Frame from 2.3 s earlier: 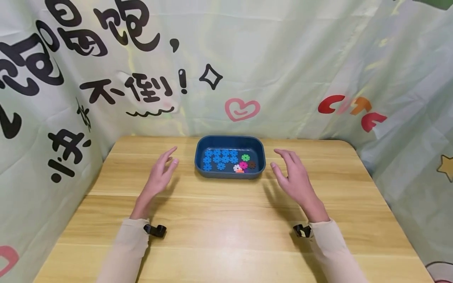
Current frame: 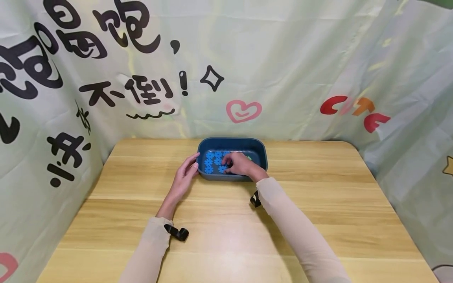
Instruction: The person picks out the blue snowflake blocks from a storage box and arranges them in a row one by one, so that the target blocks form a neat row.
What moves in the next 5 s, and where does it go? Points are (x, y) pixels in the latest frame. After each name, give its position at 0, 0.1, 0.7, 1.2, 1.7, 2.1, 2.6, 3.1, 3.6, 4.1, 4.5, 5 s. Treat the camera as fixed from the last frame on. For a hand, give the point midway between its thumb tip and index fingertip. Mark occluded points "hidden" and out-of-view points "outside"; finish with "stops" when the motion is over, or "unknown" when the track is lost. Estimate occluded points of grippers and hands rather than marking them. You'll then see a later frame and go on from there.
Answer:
blue snowflake block: (222, 169) (222, 169) (227, 160) (237, 159) (242, 168) (236, 179) (226, 189) (217, 195) (213, 196) stops
right hand: (226, 169) (226, 169) (229, 160) (240, 156) (246, 167) (239, 180) (229, 191) (220, 197) (216, 198) (215, 200) (216, 198) (216, 190)

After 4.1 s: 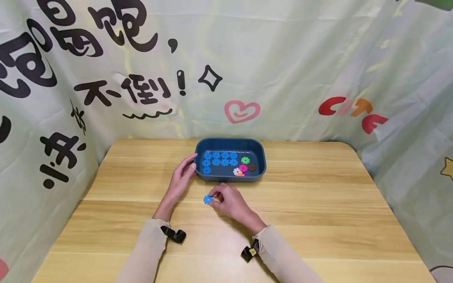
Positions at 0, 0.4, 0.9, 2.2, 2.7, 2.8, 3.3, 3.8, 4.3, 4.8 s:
blue snowflake block: (207, 170) (207, 170) (207, 170) (207, 170) (207, 170) (206, 171) (207, 170) (209, 167) (213, 162) (221, 159)
right hand: (213, 201) (214, 200) (214, 191) (211, 167) (210, 171) (209, 171) (210, 171) (212, 168) (215, 161) (223, 159)

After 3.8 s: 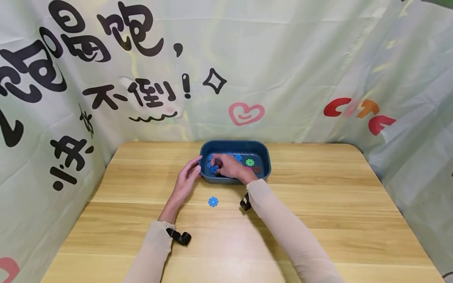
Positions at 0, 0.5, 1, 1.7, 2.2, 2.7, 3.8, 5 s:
blue snowflake block: (214, 169) (217, 164) (226, 161) (236, 168) (237, 180) (235, 185) (227, 201) (223, 201)
right hand: (217, 170) (220, 163) (227, 161) (239, 168) (239, 180) (237, 187) (229, 204) (226, 204)

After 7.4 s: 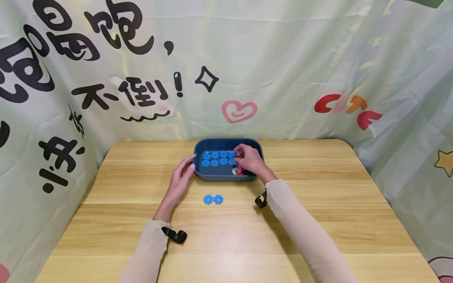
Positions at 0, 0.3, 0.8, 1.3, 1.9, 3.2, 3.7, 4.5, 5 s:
blue snowflake block: (232, 162) (232, 162) (231, 161) (231, 161) (231, 158) (240, 166) (240, 175) (234, 187) (233, 193)
right hand: (238, 156) (236, 158) (234, 161) (233, 162) (233, 157) (242, 166) (242, 177) (237, 189) (235, 196)

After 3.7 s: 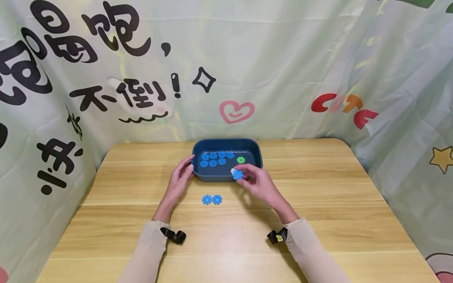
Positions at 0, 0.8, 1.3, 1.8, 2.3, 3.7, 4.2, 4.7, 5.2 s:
blue snowflake block: (238, 175) (232, 187) (231, 193) (228, 198) stops
right hand: (240, 176) (235, 189) (233, 196) (231, 201) (230, 201) (229, 193) (231, 171) (238, 154) (234, 152)

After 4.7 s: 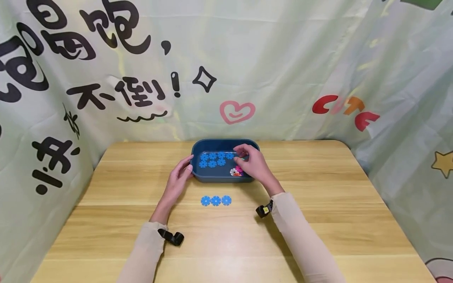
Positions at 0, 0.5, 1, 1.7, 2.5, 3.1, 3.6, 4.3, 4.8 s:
blue snowflake block: (230, 156) (230, 156) (229, 156) (228, 159) (229, 159) (229, 156) (233, 154) (237, 161) (241, 169)
right hand: (238, 155) (234, 152) (232, 156) (232, 160) (233, 160) (233, 154) (236, 151) (242, 158) (244, 168)

